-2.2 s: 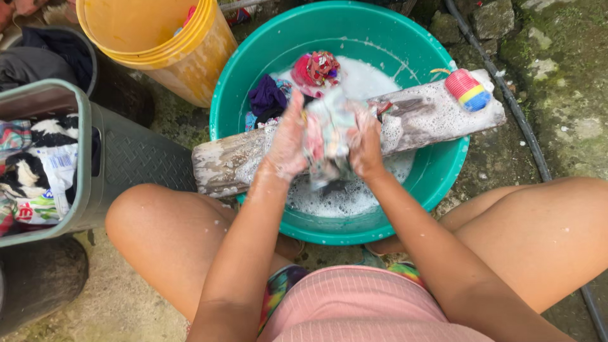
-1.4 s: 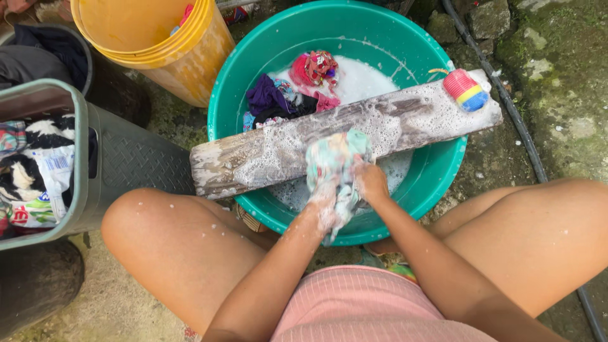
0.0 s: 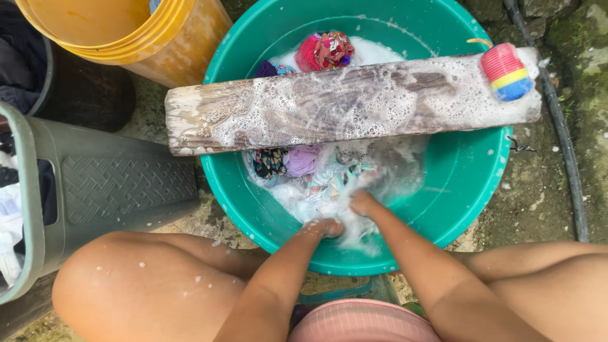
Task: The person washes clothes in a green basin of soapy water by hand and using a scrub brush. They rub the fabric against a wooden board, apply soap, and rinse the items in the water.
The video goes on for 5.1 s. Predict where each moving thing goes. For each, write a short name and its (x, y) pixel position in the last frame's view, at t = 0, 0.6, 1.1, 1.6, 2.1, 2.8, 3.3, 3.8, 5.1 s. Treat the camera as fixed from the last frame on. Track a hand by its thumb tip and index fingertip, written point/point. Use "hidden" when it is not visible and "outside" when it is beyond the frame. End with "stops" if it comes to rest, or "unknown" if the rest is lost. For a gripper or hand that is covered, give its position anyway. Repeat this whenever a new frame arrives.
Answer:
mint green floral garment: (337, 185) (327, 181) (359, 213) (368, 208) (350, 205) (345, 190) (339, 164) (339, 193) (322, 196)
left hand: (339, 230)/(338, 225) (326, 142)/(336, 137) (371, 176)/(370, 187) (360, 137)/(382, 157) (364, 179)/(349, 187) (359, 171)/(371, 178) (340, 152)/(351, 139) (338, 147)/(351, 147) (334, 152)/(348, 153)
right hand: (349, 202)/(352, 203) (323, 191)/(319, 179) (384, 157)/(367, 152) (409, 158)/(383, 161) (395, 191)/(394, 178) (365, 101)/(369, 125) (363, 174)/(362, 173) (333, 140)/(333, 145) (317, 189)/(318, 191)

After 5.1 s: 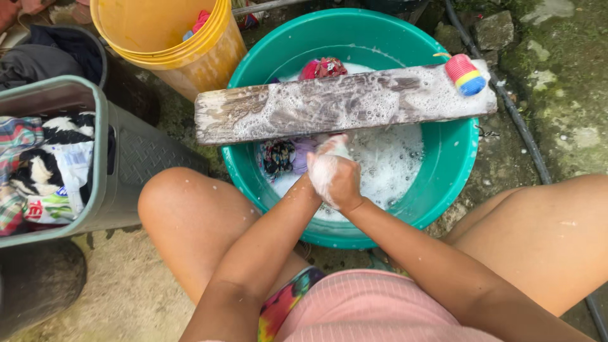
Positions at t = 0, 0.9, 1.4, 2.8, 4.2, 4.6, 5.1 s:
mint green floral garment: (328, 161) (349, 170) (347, 183) (332, 176) (369, 128) (349, 141) (261, 43)
left hand: (337, 124)/(348, 127) (308, 173)/(296, 163) (319, 174)/(313, 165) (354, 194)/(338, 166) (363, 115)/(371, 115) (369, 140)/(374, 140) (220, 76)/(228, 71)
right hand: (324, 153)/(325, 156) (394, 152)/(399, 151) (378, 168)/(383, 165) (335, 170)/(332, 173) (391, 116)/(390, 92) (358, 147)/(347, 144) (283, 10)/(257, 15)

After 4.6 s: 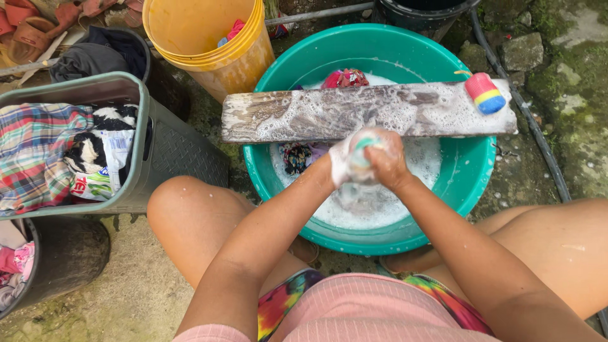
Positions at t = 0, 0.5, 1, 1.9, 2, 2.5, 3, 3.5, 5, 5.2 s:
mint green floral garment: (363, 152) (291, 57) (230, 33) stops
lilac garment: (318, 152) (318, 152) (318, 152) (333, 180) (335, 201) (356, 201) (366, 176) (364, 162) (379, 171) (389, 176)
left hand: (381, 151)/(386, 151) (250, 81)/(258, 77) (296, 125)/(289, 142) (338, 197)/(337, 194) (342, 212)/(340, 212) (350, 205)/(351, 204) (372, 176)/(374, 174) (365, 135)/(372, 145) (345, 198)/(333, 189) (381, 178)/(372, 145)
right hand: (369, 154)/(359, 151) (312, 28)/(289, 30) (349, 161)/(345, 171) (384, 183)/(387, 176) (358, 198)/(358, 190) (366, 159)/(365, 164) (382, 141)/(358, 158) (372, 117)/(370, 124) (411, 140)/(401, 142) (378, 149)/(376, 153)

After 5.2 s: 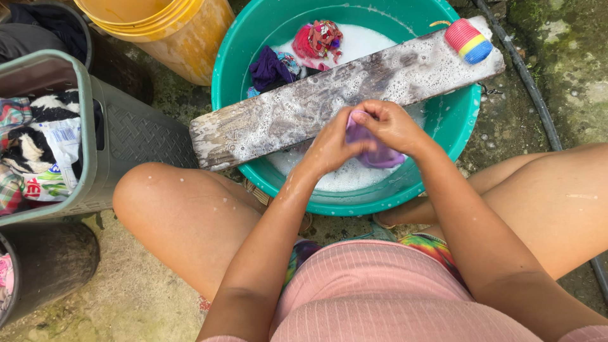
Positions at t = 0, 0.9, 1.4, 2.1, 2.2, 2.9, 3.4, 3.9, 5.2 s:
lilac garment: (372, 143) (342, 151) (366, 107) (354, 103) (366, 97) (363, 105) (347, 125) (330, 112) (349, 105)
red, yellow and blue mesh scrubber: (468, 41) (468, 41) (468, 41) (363, 78) (305, 124) (397, 73) (401, 104) (370, 167) (381, 75)
left hand: (364, 146)/(350, 110) (340, 115)/(348, 127) (300, 101)/(297, 111) (299, 118)/(292, 122) (298, 118)/(291, 121) (293, 122)/(290, 108) (375, 97)/(376, 99) (358, 53)/(360, 43) (261, 121)/(259, 133)
right hand: (358, 114)/(356, 119) (347, 109)/(349, 125) (411, 48)/(429, 11) (347, 99)/(346, 92) (321, 124)/(315, 115) (395, 61)/(420, 35) (419, 110)/(384, 79) (374, 181)/(343, 154) (364, 64)/(377, 70)

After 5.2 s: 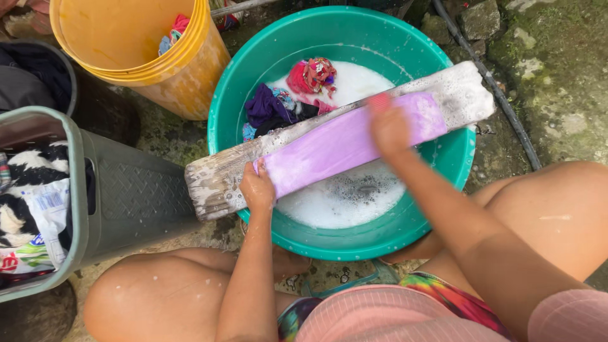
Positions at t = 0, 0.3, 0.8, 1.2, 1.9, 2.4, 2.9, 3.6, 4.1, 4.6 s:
lilac garment: (351, 143) (363, 138) (352, 141) (356, 134) (344, 136) (348, 132) (340, 121) (354, 124) (350, 125) (341, 125)
red, yellow and blue mesh scrubber: (382, 109) (286, 164) (441, 89) (297, 149) (431, 94) (428, 100) (415, 60) (288, 154) (303, 170) (439, 104)
left hand: (262, 159)/(260, 169) (263, 158)/(259, 167) (252, 145)/(252, 148) (254, 152)/(249, 157) (255, 155)/(250, 162) (262, 148)/(264, 157) (248, 121)/(223, 122) (263, 157)/(258, 158) (275, 166)/(253, 162) (251, 143)/(255, 136)
right hand: (368, 103)/(379, 107) (300, 173)/(283, 160) (428, 98)/(436, 85) (307, 146)/(307, 141) (414, 86)/(417, 99) (421, 107)/(435, 93) (402, 69)/(425, 45) (285, 164)/(290, 147) (316, 178)/(300, 158) (428, 114)/(450, 97)

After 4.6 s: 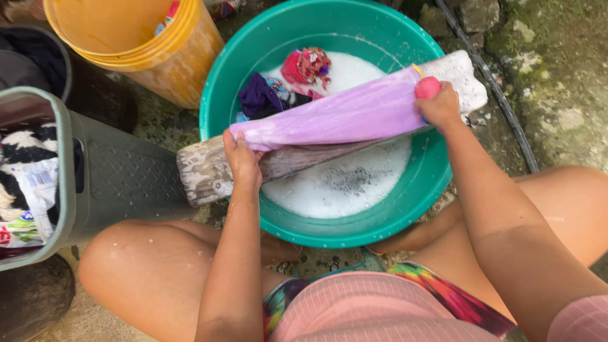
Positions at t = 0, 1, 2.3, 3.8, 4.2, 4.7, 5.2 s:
lilac garment: (331, 116) (338, 122) (340, 105) (322, 121) (338, 116) (340, 121) (343, 129)
red, yellow and blue mesh scrubber: (427, 95) (348, 125) (325, 199) (353, 102) (447, 98) (308, 134) (305, 125)
left hand: (241, 133)/(244, 126) (267, 159)/(246, 166) (244, 140)/(244, 143) (246, 160)/(243, 167) (235, 133)/(253, 137) (247, 156)/(251, 164) (252, 161)/(244, 165)
right hand: (417, 105)/(439, 88) (344, 135)/(340, 115) (315, 188)/(303, 206) (345, 95)/(346, 99) (434, 98)/(439, 97) (305, 135)/(309, 129) (299, 123)/(304, 119)

